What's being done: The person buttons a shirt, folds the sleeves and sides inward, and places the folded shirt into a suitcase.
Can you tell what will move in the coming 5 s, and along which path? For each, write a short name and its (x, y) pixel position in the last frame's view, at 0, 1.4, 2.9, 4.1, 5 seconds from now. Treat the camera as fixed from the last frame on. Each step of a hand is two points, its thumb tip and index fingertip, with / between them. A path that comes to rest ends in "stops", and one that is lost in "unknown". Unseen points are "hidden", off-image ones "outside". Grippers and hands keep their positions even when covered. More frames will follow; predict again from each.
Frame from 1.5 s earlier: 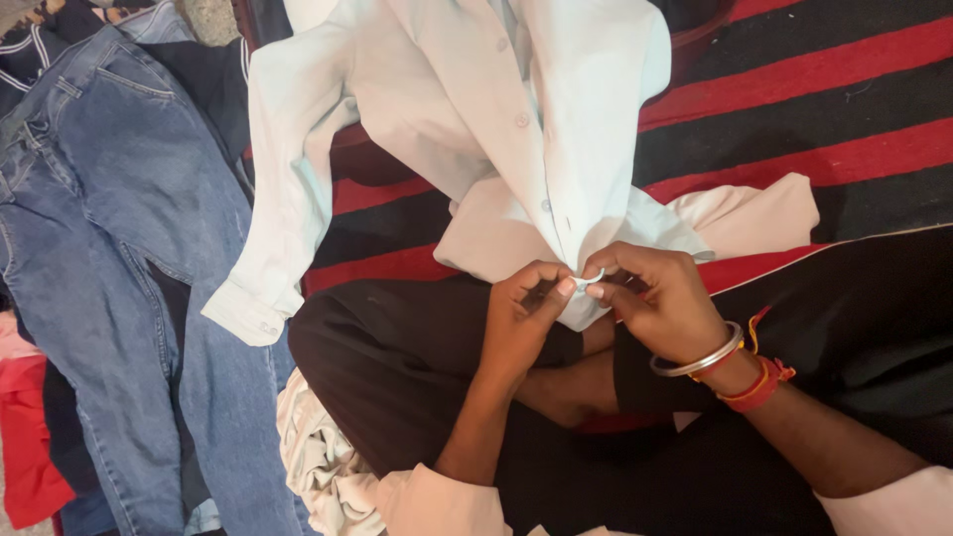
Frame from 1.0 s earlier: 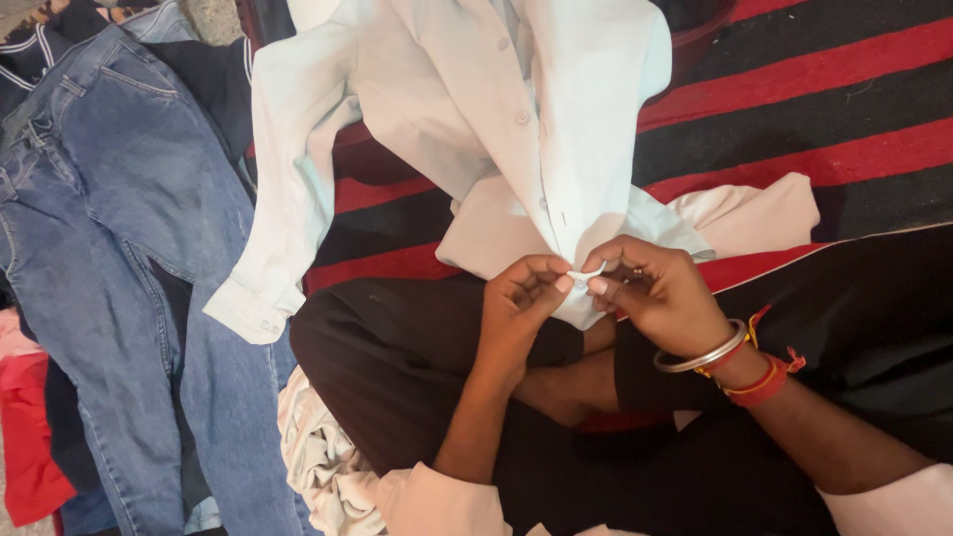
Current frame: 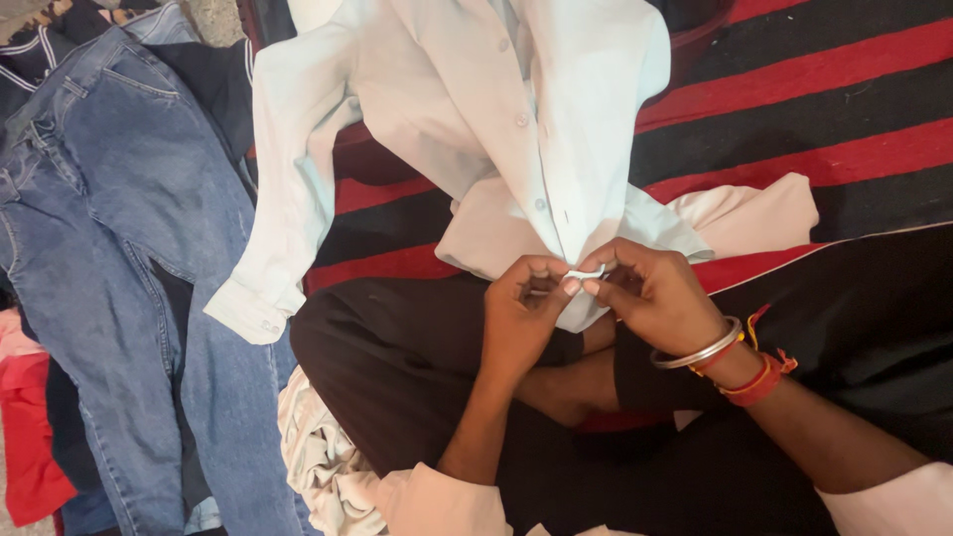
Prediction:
pale blue button-up shirt: (506, 143) (504, 108) (510, 108) stops
left hand: (577, 282)/(570, 269) (557, 220)/(550, 193) (560, 217)/(561, 201) (556, 217)/(562, 205) (572, 226)/(564, 206)
right hand: (587, 287)/(586, 274) (564, 222)/(579, 199) (576, 224)/(577, 218) (581, 232)/(568, 223) (578, 227)/(579, 219)

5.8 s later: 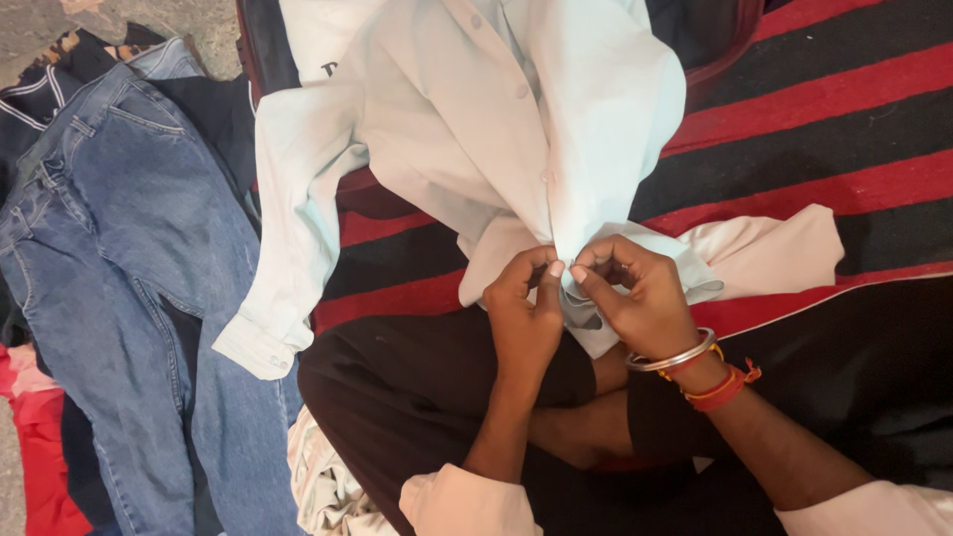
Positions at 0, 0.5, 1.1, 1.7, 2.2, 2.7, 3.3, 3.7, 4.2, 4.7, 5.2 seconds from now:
left hand: (558, 263)/(558, 250) (560, 263)/(562, 252) (568, 267)/(565, 252) (565, 267)/(565, 254) (570, 269)/(566, 255) (563, 262)/(555, 244) (563, 268)/(561, 259) (562, 267)/(559, 262) (562, 269)/(558, 264) (567, 268)/(559, 254) (575, 287)/(579, 277)
right hand: (576, 274)/(580, 268) (578, 273)/(582, 267) (587, 270)/(584, 263) (589, 269)/(586, 262) (587, 267)/(584, 261) (581, 269)/(579, 261) (580, 271)/(577, 264) (579, 274)/(576, 267) (580, 275)/(577, 268) (582, 272)/(575, 260) (581, 261)/(613, 196)

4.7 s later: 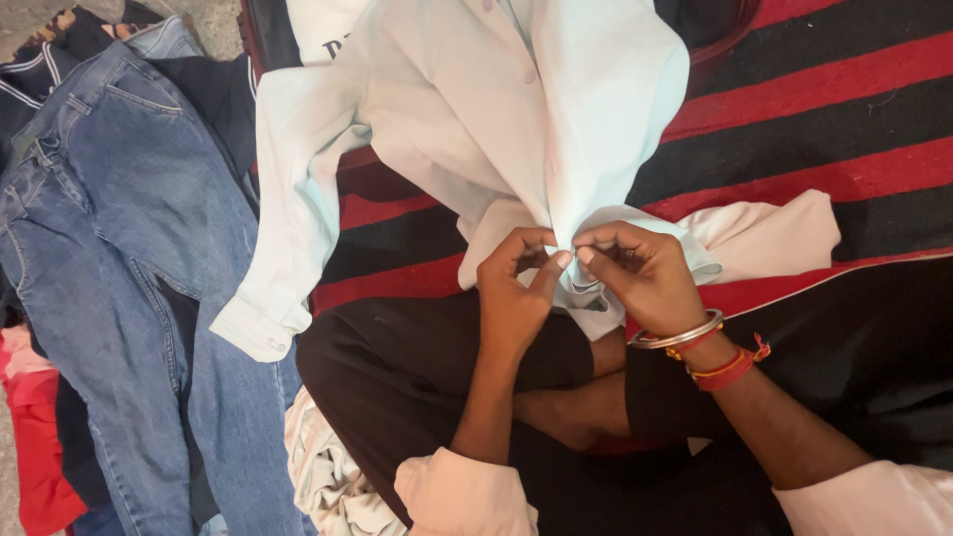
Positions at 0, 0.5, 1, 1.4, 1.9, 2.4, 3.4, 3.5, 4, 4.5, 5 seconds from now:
pale blue button-up shirt: (521, 147) (524, 152) (534, 168) (529, 169) (532, 170) (531, 169) (536, 164) (535, 169) stops
left hand: (568, 254)/(560, 240) (576, 273)/(581, 263) (593, 268)/(588, 263) (556, 239)/(543, 216) (559, 240)/(556, 217) (561, 236)/(554, 214) (572, 217)/(566, 196) (567, 229)/(564, 209) (577, 244)/(568, 227) stops
right hand: (584, 258)/(576, 246) (583, 247)/(616, 180) (603, 241)/(603, 211) (591, 244)/(583, 225) (573, 268)/(610, 191) (641, 230)/(639, 180) (615, 219)/(614, 200) (606, 227)/(606, 206) (593, 243)/(590, 231) stops

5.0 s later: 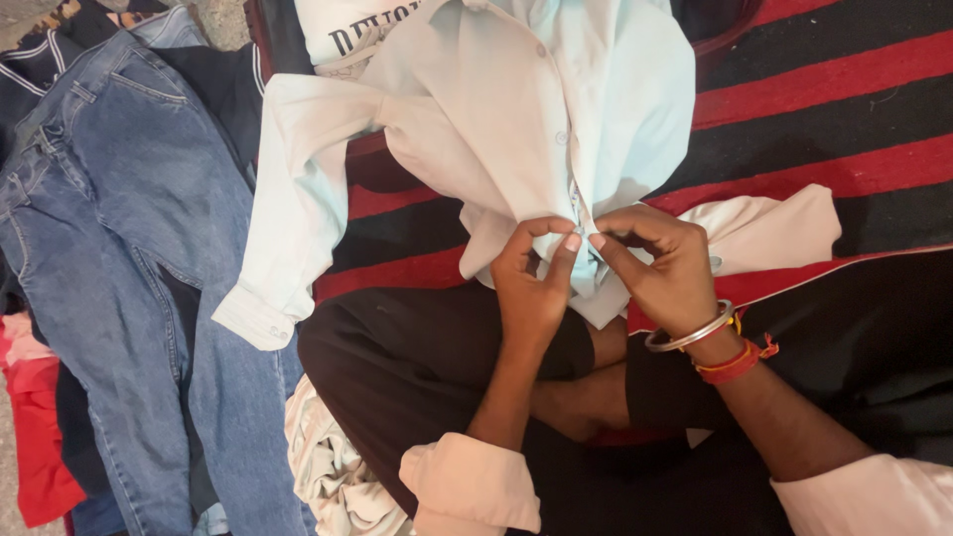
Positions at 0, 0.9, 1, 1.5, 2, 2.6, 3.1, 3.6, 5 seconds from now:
right hand: (596, 241)/(594, 228) (590, 243)/(584, 228) (589, 241)/(587, 230) (599, 233)/(593, 227) (593, 238)/(585, 225) (587, 242)/(592, 231) (591, 239)/(596, 227) (588, 241)/(593, 228) (589, 247)/(586, 248)

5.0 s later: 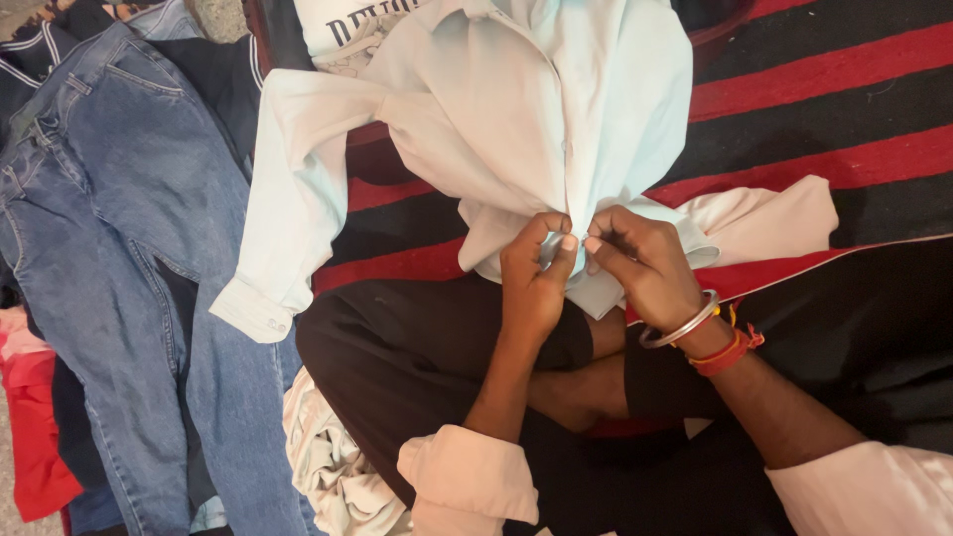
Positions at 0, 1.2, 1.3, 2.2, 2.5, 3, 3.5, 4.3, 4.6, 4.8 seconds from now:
pale blue button-up shirt: (536, 174) (539, 181) (538, 182) (537, 182) (537, 181) (535, 184) (543, 202) (546, 198) stops
left hand: (574, 237)/(573, 231) (575, 244)/(582, 243) (575, 245)/(583, 241) (574, 237)/(575, 245) (579, 233)/(579, 230) (575, 243)/(570, 236) (616, 294)/(620, 286) (583, 227)/(575, 204) (584, 221)/(567, 197) (594, 219)/(585, 191)
right hand: (589, 242)/(585, 244) (591, 254)/(585, 260) (592, 254)/(586, 260) (588, 248)/(590, 250) (592, 243)/(592, 239) (589, 243)/(595, 227) (598, 234)/(616, 201) (621, 220)/(634, 204) (631, 205)/(634, 203) (621, 214)/(620, 205)

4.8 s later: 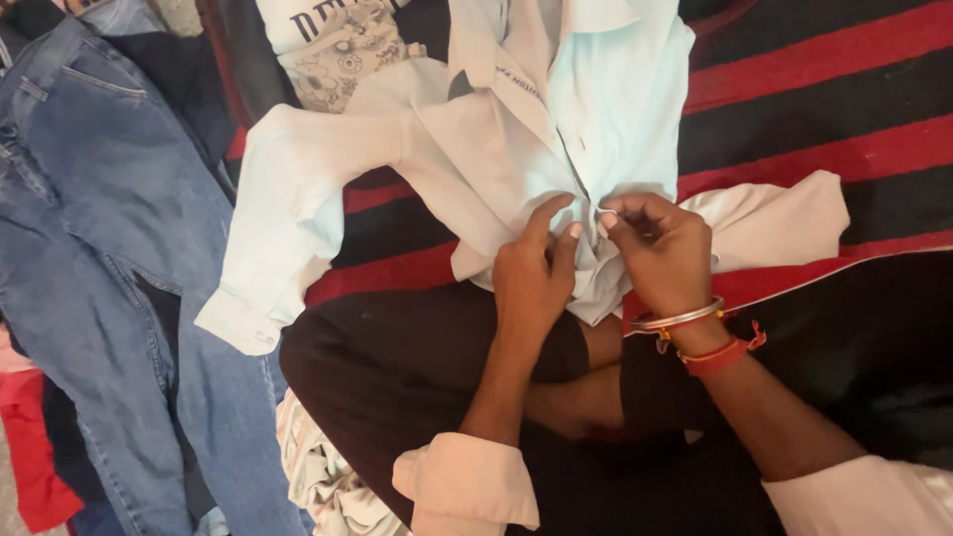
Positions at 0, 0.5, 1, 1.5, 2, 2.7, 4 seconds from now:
left hand: (576, 226)/(566, 197) (572, 208)/(577, 197) (573, 221)/(567, 188) (571, 216)/(562, 211) (571, 225)/(570, 221) (568, 225)/(568, 226) (587, 234)/(574, 216)
right hand: (605, 218)/(605, 208) (599, 222)/(597, 215) (616, 211)/(609, 205) (610, 210)/(605, 209) (592, 219)/(595, 211) stops

